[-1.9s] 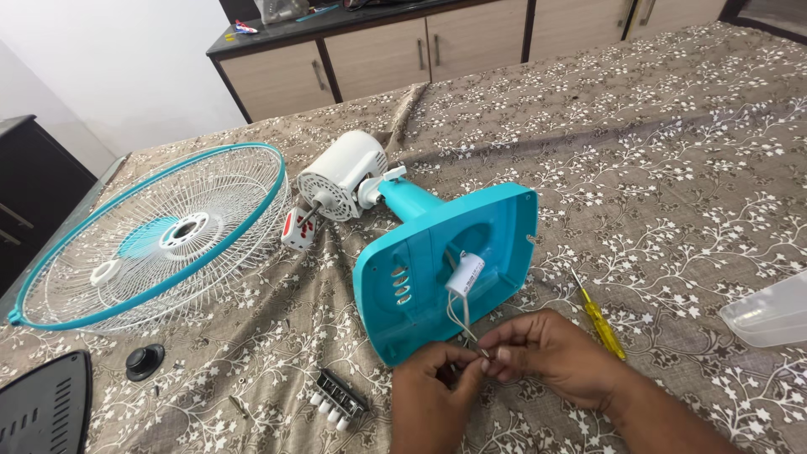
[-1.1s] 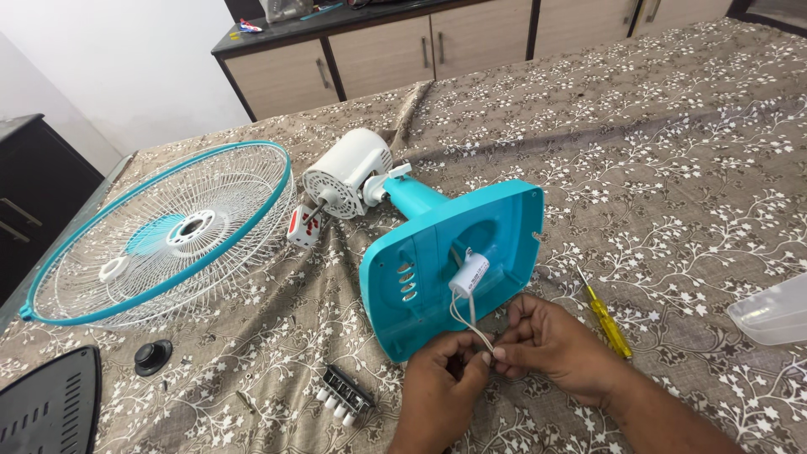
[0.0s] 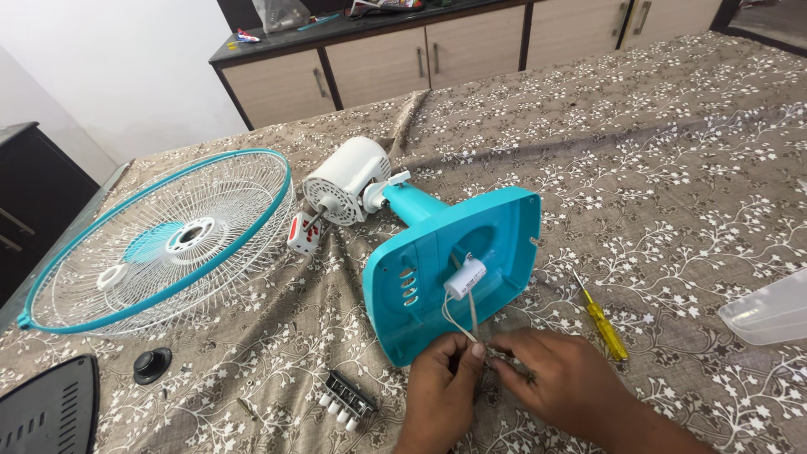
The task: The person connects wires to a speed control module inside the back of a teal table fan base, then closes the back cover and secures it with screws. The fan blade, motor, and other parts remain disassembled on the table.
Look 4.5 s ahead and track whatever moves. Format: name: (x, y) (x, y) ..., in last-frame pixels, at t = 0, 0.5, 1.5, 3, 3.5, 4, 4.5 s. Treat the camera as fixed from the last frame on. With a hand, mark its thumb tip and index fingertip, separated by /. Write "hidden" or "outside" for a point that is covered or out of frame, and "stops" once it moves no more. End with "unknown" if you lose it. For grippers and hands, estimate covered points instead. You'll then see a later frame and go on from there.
right hand: (495, 372)/(500, 344) (491, 369)/(501, 362) (491, 365)/(499, 348) (492, 365)/(499, 358) (495, 349)/(491, 352) (492, 367)/(497, 352) (496, 356)/(498, 367)

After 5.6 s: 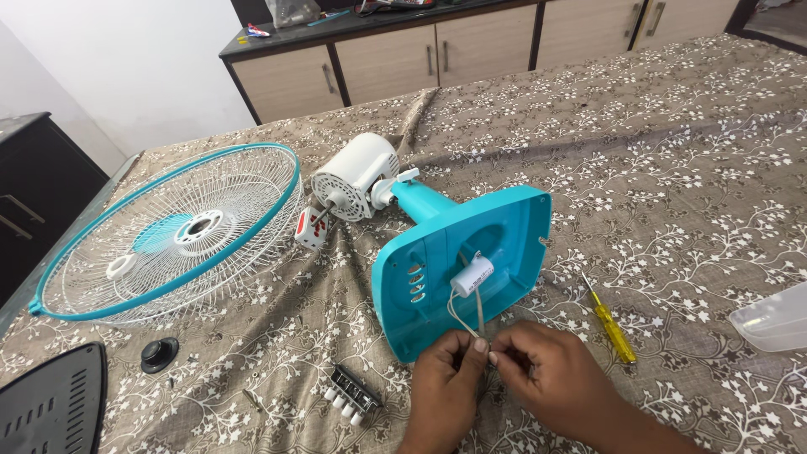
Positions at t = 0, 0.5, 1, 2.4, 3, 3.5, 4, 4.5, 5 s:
left hand: (484, 343)/(489, 362) (480, 342)/(483, 359) (483, 344)/(486, 361) (486, 351)/(492, 325) (491, 359)/(490, 350) (486, 370)/(475, 345) (478, 380)/(456, 324) (477, 378)/(448, 323) (479, 369)/(467, 341)
right hand: (496, 360)/(499, 352) (500, 369)/(494, 361) (495, 358)/(500, 364) (510, 349)/(493, 327) (516, 333)/(510, 330) (520, 322)/(533, 300) (485, 354)/(471, 332) (488, 354)/(483, 347) (486, 359)/(483, 350)

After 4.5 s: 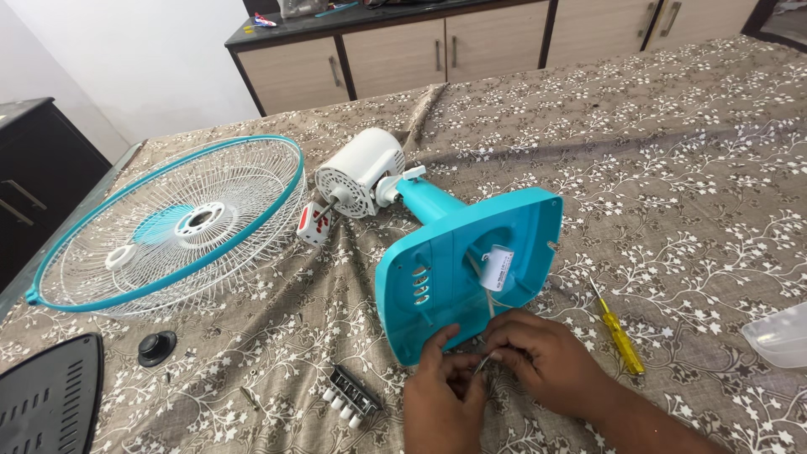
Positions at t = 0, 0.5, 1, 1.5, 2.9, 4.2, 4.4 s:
black speed control module with white buttons: (352, 395) (352, 395) (352, 395) (352, 395) (383, 405) (461, 362) (470, 374)
left hand: (483, 381)/(455, 324) (485, 372)/(474, 344) (504, 375)/(483, 350) (481, 356)/(477, 355) (406, 436)/(364, 372) (458, 386)/(445, 344) (460, 406)/(463, 361)

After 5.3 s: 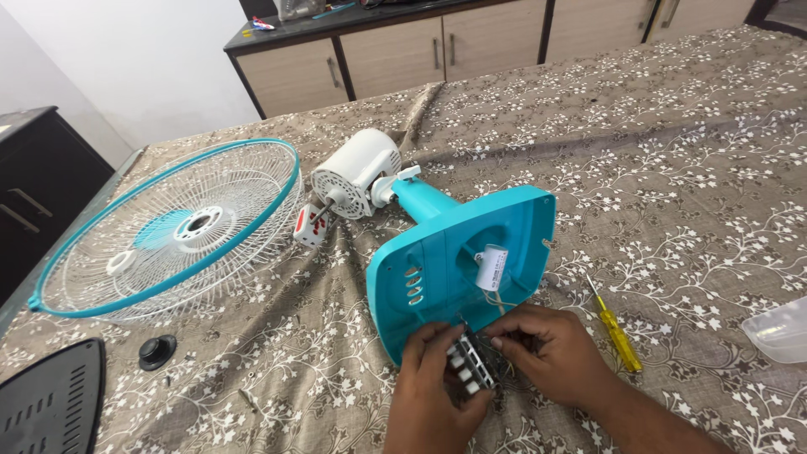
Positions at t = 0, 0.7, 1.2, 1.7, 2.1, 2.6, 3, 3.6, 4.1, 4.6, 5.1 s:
left hand: (487, 399)/(458, 327) (492, 397)/(457, 328) (493, 397)/(455, 328) (495, 398)/(457, 329) (499, 400)/(459, 331) (499, 400)/(457, 333) (499, 395)/(457, 329) (498, 392)/(456, 333) (505, 404)/(465, 337) (502, 395)/(460, 325) (493, 387)/(457, 326)
right hand: (497, 345)/(491, 333) (497, 350)/(489, 338) (496, 352)/(490, 339) (496, 352)/(490, 342) (495, 354)/(483, 335) (502, 357)/(476, 346) (494, 354)/(490, 342) (501, 357)/(488, 342) (508, 358)/(493, 338) (530, 317)/(518, 300) (520, 367)/(500, 349)

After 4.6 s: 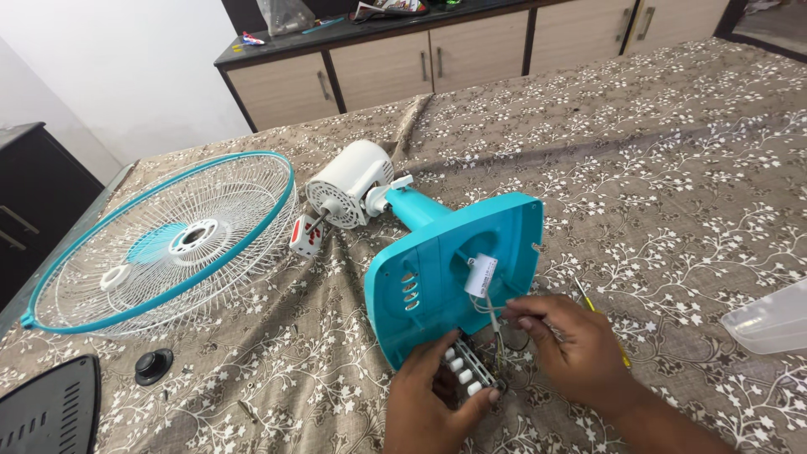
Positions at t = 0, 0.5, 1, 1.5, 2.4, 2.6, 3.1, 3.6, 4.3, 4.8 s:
left hand: (498, 398)/(455, 331) (489, 391)/(452, 332) (482, 385)/(447, 325) (486, 391)/(447, 325) (496, 396)/(453, 331) (496, 395)/(453, 331) (497, 397)/(455, 331) (496, 401)/(456, 332) (497, 404)/(460, 337) (498, 408)/(464, 340)
right hand: (523, 320)/(511, 304) (515, 370)/(495, 353) (503, 377)/(487, 347) (504, 359)/(499, 350) (499, 358)/(495, 350) (501, 359)/(497, 350) (498, 359)/(494, 352) (497, 362)/(496, 354) (516, 364)/(488, 358) (520, 363)/(500, 359)

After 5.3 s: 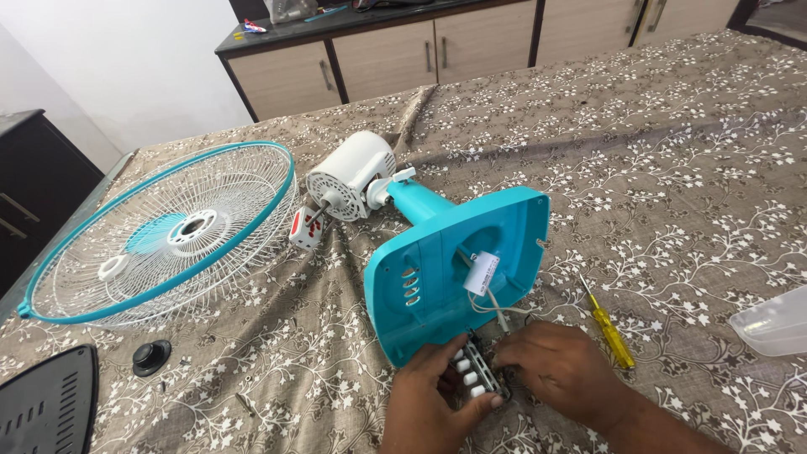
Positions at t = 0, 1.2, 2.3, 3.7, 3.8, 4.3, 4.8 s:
black speed control module with white buttons: (478, 370) (466, 353) (469, 356) (471, 352) (471, 352) (472, 353) (478, 359)
left hand: (501, 406)/(465, 336) (491, 389)/(449, 321) (494, 392)/(451, 321) (495, 382)/(489, 376) (494, 383)/(486, 380) (488, 380)/(478, 385) (489, 373)/(462, 378)
right hand: (521, 365)/(502, 358) (521, 359)/(516, 350) (511, 372)/(501, 356) (502, 382)/(505, 377) (501, 383)/(505, 377) (500, 385)/(502, 379) (507, 371)/(511, 362)

